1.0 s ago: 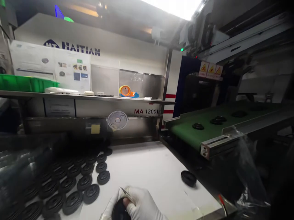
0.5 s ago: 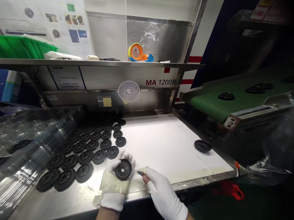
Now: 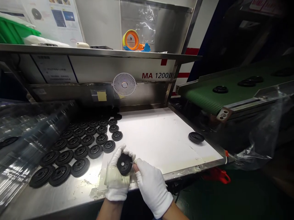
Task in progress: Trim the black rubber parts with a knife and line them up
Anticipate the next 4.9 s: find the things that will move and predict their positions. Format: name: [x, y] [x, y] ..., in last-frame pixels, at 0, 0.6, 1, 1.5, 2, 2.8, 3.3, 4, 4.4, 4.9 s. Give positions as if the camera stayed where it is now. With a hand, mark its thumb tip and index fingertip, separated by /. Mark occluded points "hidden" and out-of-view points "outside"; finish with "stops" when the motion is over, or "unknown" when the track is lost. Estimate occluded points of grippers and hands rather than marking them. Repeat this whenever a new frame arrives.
black rubber disc: [124, 164] [125, 163] [125, 161] [123, 161] [124, 162] [125, 164] [124, 163] [125, 164] [127, 166] outside
slim white-handled utility knife: [134, 164] [135, 166] [130, 171] [128, 173] [130, 171] [134, 166] [134, 166] [133, 171] [137, 171] outside
left hand: [123, 150]/[123, 146] [124, 151]/[125, 145] [122, 149]/[122, 145] [120, 149]/[118, 144] [120, 149]/[120, 145] [122, 152]/[121, 147] [125, 152]/[122, 146] [123, 150]/[124, 147] [126, 153]/[129, 147] [125, 207]/[130, 180]
right hand: [136, 166]/[137, 170] [138, 168]/[137, 171] [134, 173]/[133, 180] [132, 174]/[132, 181] [133, 174]/[133, 180] [137, 170]/[136, 174] [136, 170]/[135, 175] [135, 175]/[135, 180] [140, 174]/[139, 178] outside

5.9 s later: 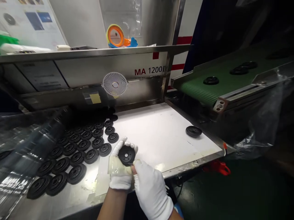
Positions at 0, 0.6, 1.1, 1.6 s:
black rubber disc: [127, 155] [131, 144] [132, 147] [128, 151]
slim white-handled utility knife: [132, 165] [142, 144] [145, 148] [138, 159]
left hand: [125, 142]/[125, 139] [131, 132]/[131, 130] [131, 134]/[132, 130] [128, 137]/[129, 135]
right hand: [137, 167]/[136, 171] [146, 145]/[145, 150] [148, 149]/[148, 155] [142, 159]/[145, 164]

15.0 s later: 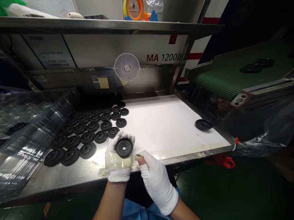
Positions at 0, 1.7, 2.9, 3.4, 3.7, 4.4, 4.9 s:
black rubber disc: [124, 147] [125, 149] [122, 154] [126, 152] [123, 157] [128, 163] [128, 168]
slim white-handled utility knife: [139, 157] [178, 160] hidden [173, 160] [195, 168] [172, 160] [163, 160]
left hand: [120, 137]/[121, 133] [119, 137]/[120, 132] [117, 142]/[118, 136] [118, 147]/[121, 136] [119, 143]/[132, 142] [122, 151]/[133, 144] [125, 151]/[139, 165]
right hand: [140, 157]/[140, 164] [179, 162]/[175, 155] unknown

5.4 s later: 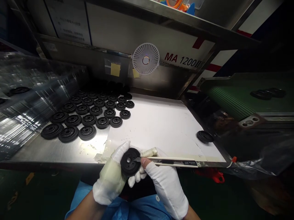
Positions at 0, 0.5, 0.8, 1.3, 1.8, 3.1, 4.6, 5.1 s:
black rubber disc: [261, 95] [261, 95] [261, 95] [261, 95] [261, 95] [261, 95] hidden [201, 113]
slim white-handled utility knife: [169, 161] [169, 163] [168, 163] [167, 163] [174, 159] [170, 166] [281, 85] hidden
left hand: [130, 144]/[143, 163] [129, 144]/[144, 166] [128, 144]/[144, 166] [127, 144]/[141, 168] [131, 147]/[140, 146] [141, 164]/[142, 156] unknown
right hand: [143, 156]/[143, 164] [143, 157]/[143, 168] [141, 159]/[143, 174] [141, 159]/[141, 175] [154, 153]/[153, 159] [150, 162]/[152, 171] [292, 76]/[290, 77] [212, 111]/[209, 112]

